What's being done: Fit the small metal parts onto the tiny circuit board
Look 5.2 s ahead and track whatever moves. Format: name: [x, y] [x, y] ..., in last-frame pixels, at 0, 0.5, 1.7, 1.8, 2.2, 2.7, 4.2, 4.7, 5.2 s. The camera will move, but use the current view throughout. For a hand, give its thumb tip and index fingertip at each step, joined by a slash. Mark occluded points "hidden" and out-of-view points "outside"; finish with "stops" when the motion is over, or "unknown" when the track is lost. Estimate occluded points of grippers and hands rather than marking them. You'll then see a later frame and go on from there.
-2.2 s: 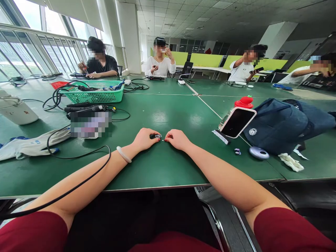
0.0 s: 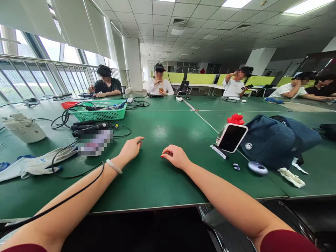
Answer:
left hand: [140, 143]/[143, 140] [124, 144]/[124, 142] [155, 147]/[155, 146] [154, 148]/[156, 147] [162, 160]/[165, 154] [160, 156]/[162, 151] unknown
right hand: [161, 156]/[163, 156] [162, 157]/[163, 156] [165, 152]/[163, 153] [169, 147]/[167, 148] [176, 136]/[168, 137] [174, 137]/[167, 148] [118, 213]/[114, 212] unknown

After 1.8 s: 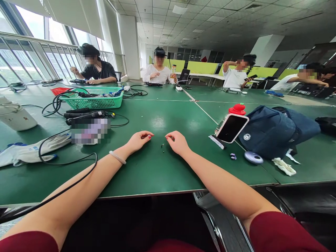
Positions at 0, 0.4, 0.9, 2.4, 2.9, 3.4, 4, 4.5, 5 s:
left hand: [152, 137]/[153, 136] [160, 149]/[163, 143] [158, 145]/[160, 141] unknown
right hand: [167, 137]/[165, 138] [175, 126]/[166, 127] [173, 127]/[165, 138] [116, 199]/[113, 198] unknown

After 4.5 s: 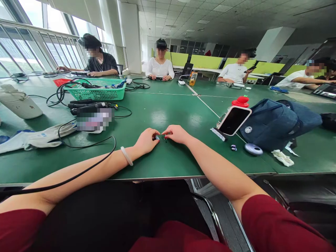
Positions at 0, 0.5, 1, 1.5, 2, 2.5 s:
tiny blue circuit board: [157, 137] [157, 138] [154, 132] [155, 132] [155, 132] [151, 132]
left hand: [158, 141]/[160, 136] [157, 141]/[161, 136] [154, 131]/[155, 127] [156, 132]/[156, 127] [157, 136]/[158, 130] [153, 135]/[154, 126]
right hand: [165, 137]/[161, 136] [164, 132]/[163, 134] [157, 130]/[157, 131] [157, 130]/[157, 132] [157, 131]/[158, 133] [173, 139]/[172, 137]

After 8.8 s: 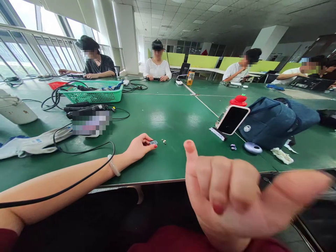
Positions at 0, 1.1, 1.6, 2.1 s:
right hand: outside/[254, 219] [245, 133]/[216, 171] unknown

